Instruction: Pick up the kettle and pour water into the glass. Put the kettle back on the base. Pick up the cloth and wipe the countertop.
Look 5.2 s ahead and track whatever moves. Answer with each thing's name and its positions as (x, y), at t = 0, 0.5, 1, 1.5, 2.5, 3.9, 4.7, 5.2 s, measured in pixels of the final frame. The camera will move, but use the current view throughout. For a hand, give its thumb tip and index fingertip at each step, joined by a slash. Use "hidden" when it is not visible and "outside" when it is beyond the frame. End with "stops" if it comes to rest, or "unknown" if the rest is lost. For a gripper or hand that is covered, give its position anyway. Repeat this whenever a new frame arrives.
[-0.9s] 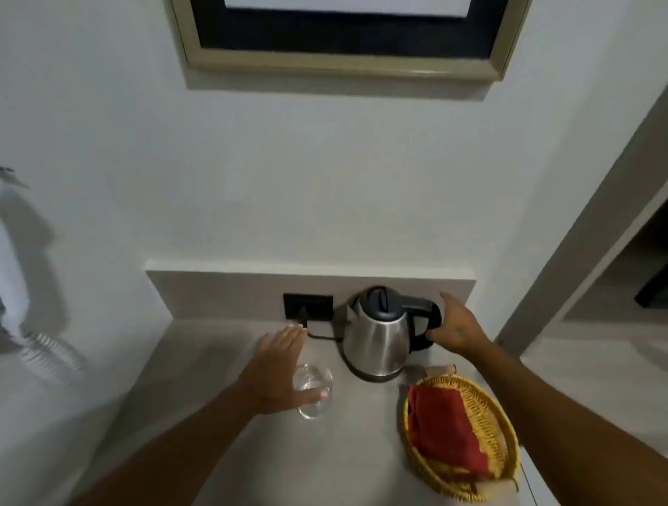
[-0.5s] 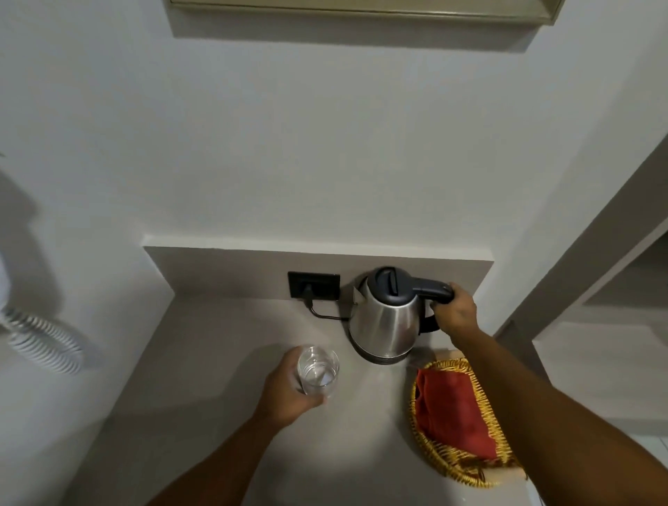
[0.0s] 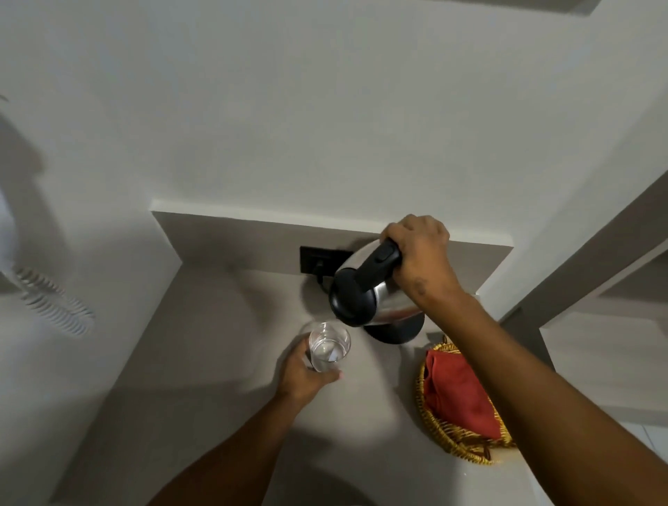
stainless steel kettle with black handle: (376, 285) (386, 269) (389, 266) (387, 266) (396, 276) (401, 295) stops
red cloth: (457, 393) (457, 393) (457, 393) (457, 393) (457, 393) (457, 393) (460, 390) (403, 367)
left hand: (342, 380)/(321, 342) (342, 379)/(319, 336) (339, 380)/(319, 340) (339, 381)/(323, 342) (341, 380)/(322, 340) (341, 381)/(327, 340) (330, 390)/(301, 347) (330, 389)/(301, 346)
right hand: (394, 254)/(384, 246) (379, 248)/(366, 244) (383, 234)/(371, 234) (375, 235)/(366, 236) (377, 245)/(372, 240) (454, 295)/(454, 274) (438, 370)/(455, 360) (409, 337)/(418, 326)

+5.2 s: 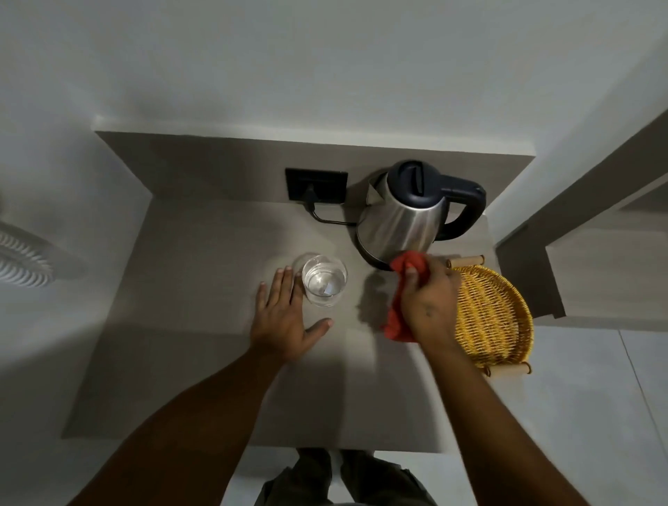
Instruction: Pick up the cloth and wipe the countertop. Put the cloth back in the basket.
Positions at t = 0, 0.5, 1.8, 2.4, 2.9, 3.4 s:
clear drinking glass: (324, 279) (324, 278) (246, 274) (299, 277) (320, 282) (324, 283)
red cloth: (405, 295) (363, 303) (355, 316) (371, 338) (380, 331) (454, 307)
left hand: (329, 320)/(296, 279) (343, 299)/(319, 259) (267, 297)/(236, 256) (320, 299)/(297, 261) (341, 304)/(320, 266) (343, 307)/(323, 268)
right hand: (412, 264)/(422, 252) (356, 302)/(375, 280) (339, 312)/(350, 283) (358, 345)/(361, 315) (365, 332)/(366, 310) (443, 304)/(446, 288)

